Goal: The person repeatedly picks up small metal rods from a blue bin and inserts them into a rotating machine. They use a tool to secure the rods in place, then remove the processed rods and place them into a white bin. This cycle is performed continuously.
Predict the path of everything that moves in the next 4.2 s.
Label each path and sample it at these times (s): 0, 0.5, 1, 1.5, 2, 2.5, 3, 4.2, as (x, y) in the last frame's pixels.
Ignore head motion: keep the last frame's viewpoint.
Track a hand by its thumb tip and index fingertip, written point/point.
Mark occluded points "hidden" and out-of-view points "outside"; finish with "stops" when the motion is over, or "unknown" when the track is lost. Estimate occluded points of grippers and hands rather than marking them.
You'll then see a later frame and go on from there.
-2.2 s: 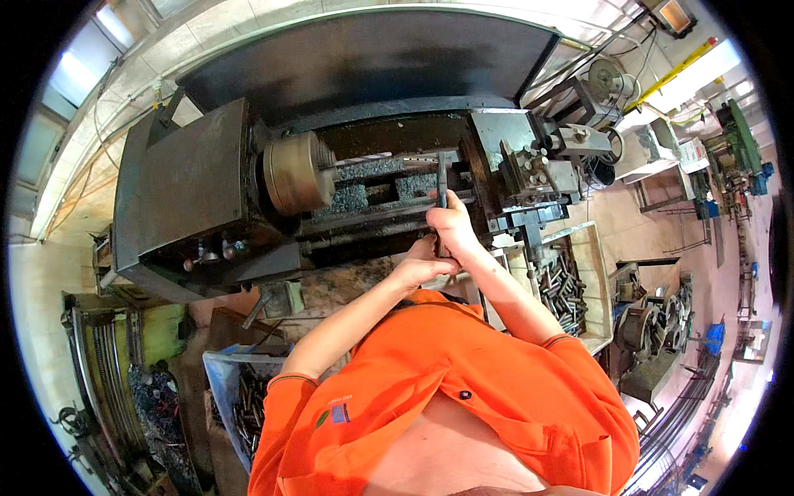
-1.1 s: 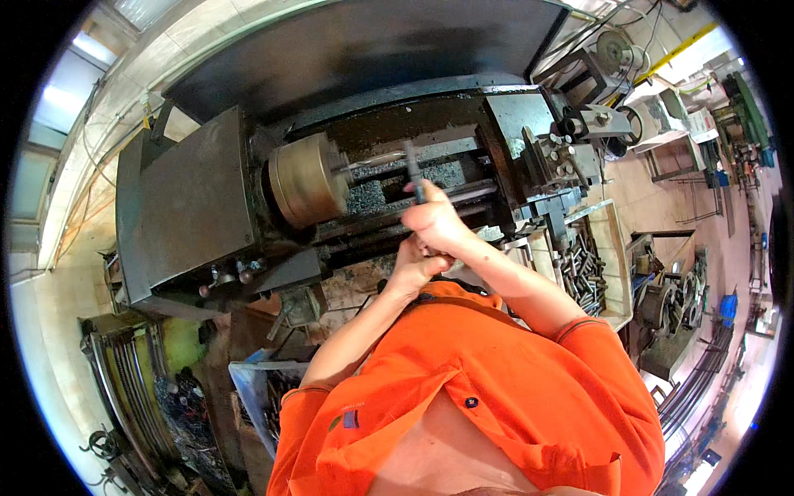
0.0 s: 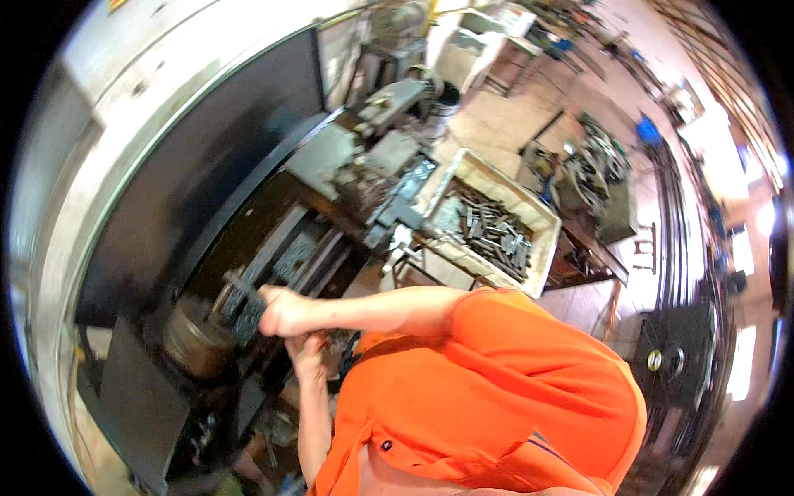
metal gripping pliers: (257, 298) (261, 285) (255, 291) (254, 295) (307, 261) (451, 282) (460, 305) (398, 319)
short metal rod: (226, 294) (231, 283) (225, 286) (227, 290) (280, 233) (471, 245) hidden hidden
left hand: (322, 325)/(317, 316) (320, 319)/(312, 313) (317, 319)/(310, 312) (315, 322)/(309, 318) (357, 314)/(344, 299) (408, 350)/(395, 318) (312, 455)/(313, 456) (342, 469)/(339, 469)
right hand: (272, 316)/(268, 306) (265, 324)/(262, 312) (263, 312)/(269, 303) (270, 316)/(272, 305) (312, 290)/(306, 274) (451, 288)/(441, 283) (466, 288)/(447, 300) (394, 295)/(390, 313)

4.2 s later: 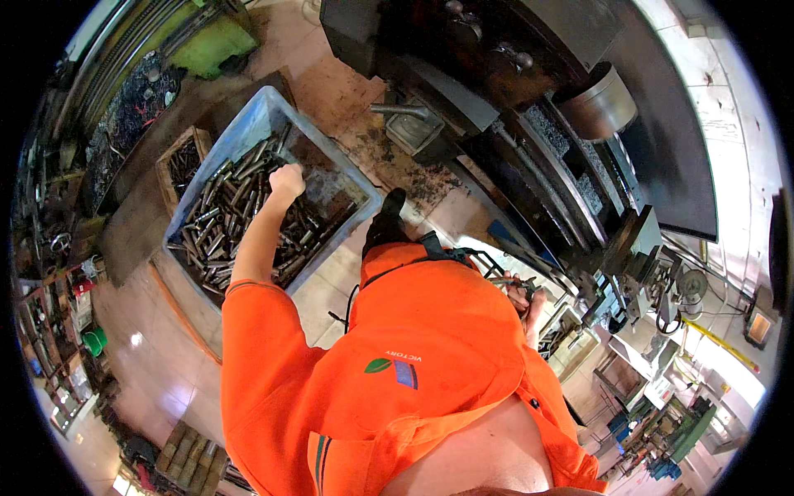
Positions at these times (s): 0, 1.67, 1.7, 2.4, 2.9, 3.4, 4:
metal gripping pliers: (511, 284) (539, 259) (540, 256) (589, 246) (598, 220) (612, 215) (607, 198)
short metal rod: hidden (545, 228) (545, 226) (608, 216) (614, 195) (628, 185) (620, 168)
left hand: (296, 180)/(293, 177) (545, 218)/(536, 224) (545, 217)/(536, 223) (521, 232)/(540, 215) (556, 266)/(567, 252) (587, 264)/(587, 248) (577, 251)/(578, 241)
right hand: (540, 286)/(517, 277) (519, 280)/(525, 269) (520, 279)/(525, 268) (578, 241)/(581, 234) (586, 219)/(591, 213) (599, 216)/(600, 205) (592, 199)/(593, 189)

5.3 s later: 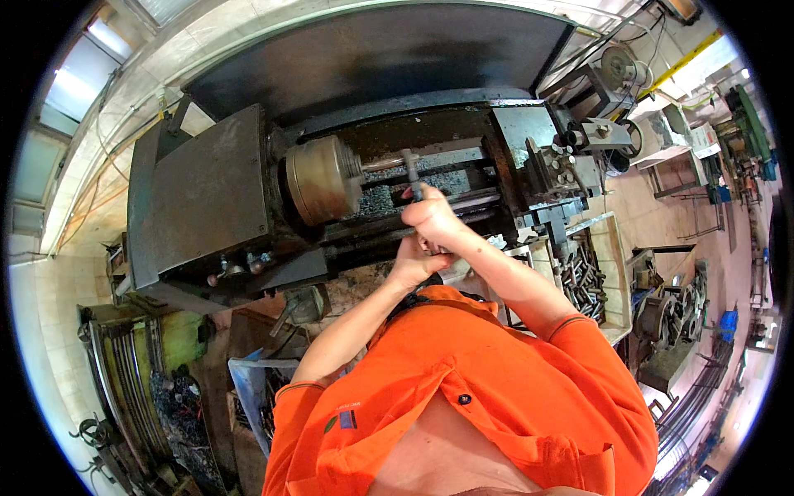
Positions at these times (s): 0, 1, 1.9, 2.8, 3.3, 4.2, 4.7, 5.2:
metal gripping pliers: (416, 190) (432, 182) (416, 185) (550, 280) (573, 316) (484, 293) (483, 294) (470, 292)
short metal rod: (391, 161) (410, 154) (391, 157) (577, 262) hidden hidden hidden hidden
left hand: (452, 261)/(443, 247) (458, 254)/(455, 240) (449, 252)/(445, 240) (505, 314)/(510, 264) (429, 316)/(420, 294) (330, 385)/(321, 381) (341, 392)/(339, 386) (286, 391)/(292, 387)
right hand: (410, 211)/(410, 200) (419, 200)/(425, 202) (409, 201)/(415, 204) (534, 287)/(538, 266) (582, 316)/(571, 306) (511, 275)/(486, 281) (506, 280)/(484, 285) (481, 289)/(462, 282)

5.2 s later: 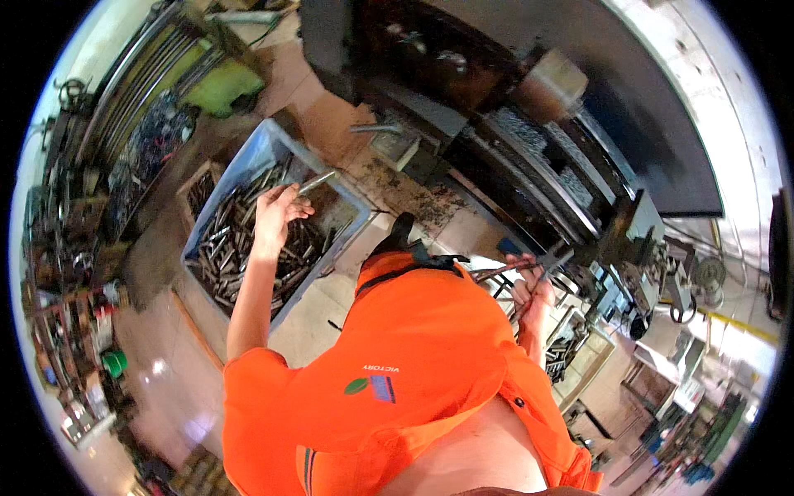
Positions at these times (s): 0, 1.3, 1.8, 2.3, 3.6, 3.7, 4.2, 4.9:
metal gripping pliers: (524, 270) (509, 270) (566, 241) (586, 216) (577, 171) (574, 167) (569, 175) (578, 169)
short metal rod: (314, 184) (505, 240) (582, 210) (602, 186) (585, 137) (583, 133) (586, 133) (593, 128)
left hand: (296, 186)/(303, 189) (496, 225)/(492, 238) (510, 263)/(524, 243) (544, 269)/(549, 251) (554, 233)/(555, 221) (553, 230)/(555, 219) (560, 231)/(563, 219) (574, 218)/(559, 214)
right hand: (535, 277)/(524, 257) (489, 294)/(504, 281) (547, 242)/(551, 235) (571, 215)/(576, 207) (558, 176)/(563, 168) (557, 174)/(563, 167) (568, 171)/(566, 161) (578, 157)/(571, 151)

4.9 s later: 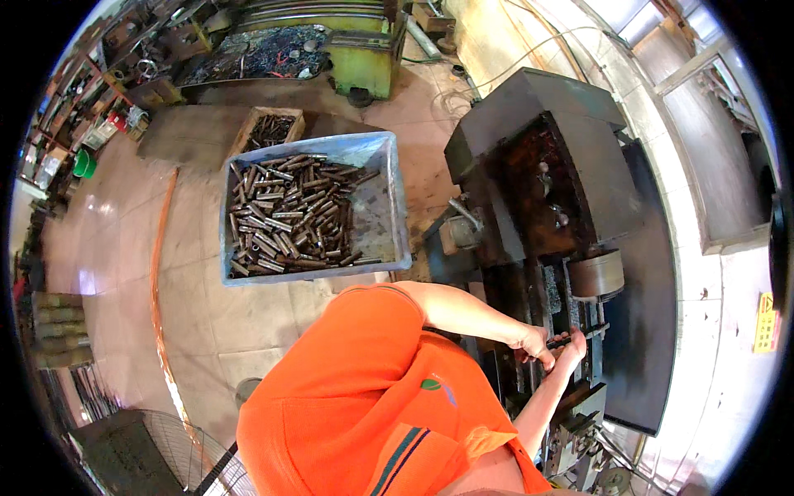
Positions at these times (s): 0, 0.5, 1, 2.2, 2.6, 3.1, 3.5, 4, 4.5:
metal gripping pliers: (571, 339) (528, 369) (486, 320) (454, 317) (464, 350) (531, 373) (558, 368) (573, 361) (574, 340)
short metal rod: (600, 316) (559, 361) (519, 302) (486, 295) (519, 324) (557, 358) (583, 353) (595, 344) (592, 320)
left hand: (548, 370)/(538, 362) (500, 391)/(501, 376) (465, 357)/(462, 338) (444, 341)/(443, 336) (431, 383)/(439, 361) (475, 396)/(493, 377) (509, 389)/(516, 379) (535, 388)/(537, 381) (530, 373)/(534, 365)
right hand: (575, 331)/(572, 324) (543, 359)/(534, 353) (496, 307)/(488, 303) (467, 309)/(461, 308) (472, 343)/(468, 336) (519, 367)/(529, 363) (548, 364)/(553, 359) (561, 354)/(563, 355) (558, 335)/(560, 337)

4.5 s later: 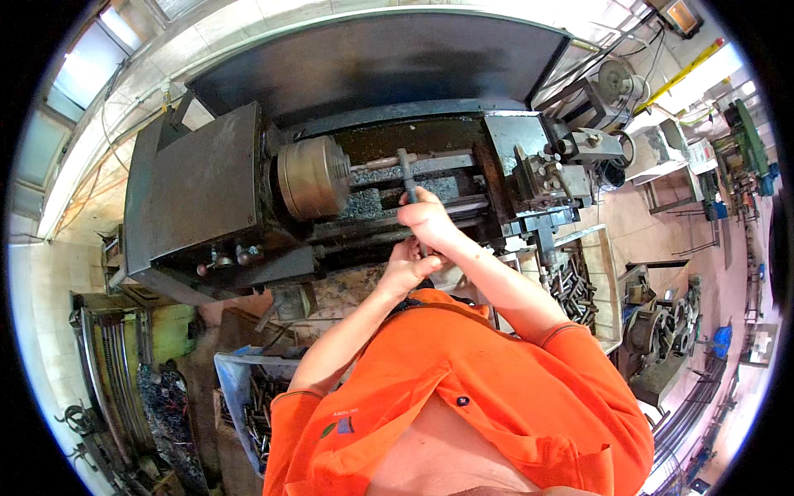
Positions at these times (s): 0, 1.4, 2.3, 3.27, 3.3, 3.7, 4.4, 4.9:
metal gripping pliers: (411, 190) (396, 190) (398, 192) (534, 276) (540, 279) (556, 323) (477, 315) (480, 315)
short metal rod: (388, 162) (378, 161) (374, 163) (560, 259) (564, 263) hidden hidden hidden
left hand: (440, 262)/(435, 246) (430, 259)/(425, 250) (434, 259)/(429, 250) (494, 318)/(491, 263) (496, 323)/(496, 269) (447, 327)/(435, 302) (269, 381)/(266, 383) (275, 365)/(272, 365)
right hand: (401, 213)/(406, 207) (391, 212)/(397, 208) (396, 210)/(397, 205) (525, 285)/(528, 259) (528, 287)/(530, 265) (571, 322)/(563, 319) (507, 303)/(483, 300) (496, 302)/(477, 306)

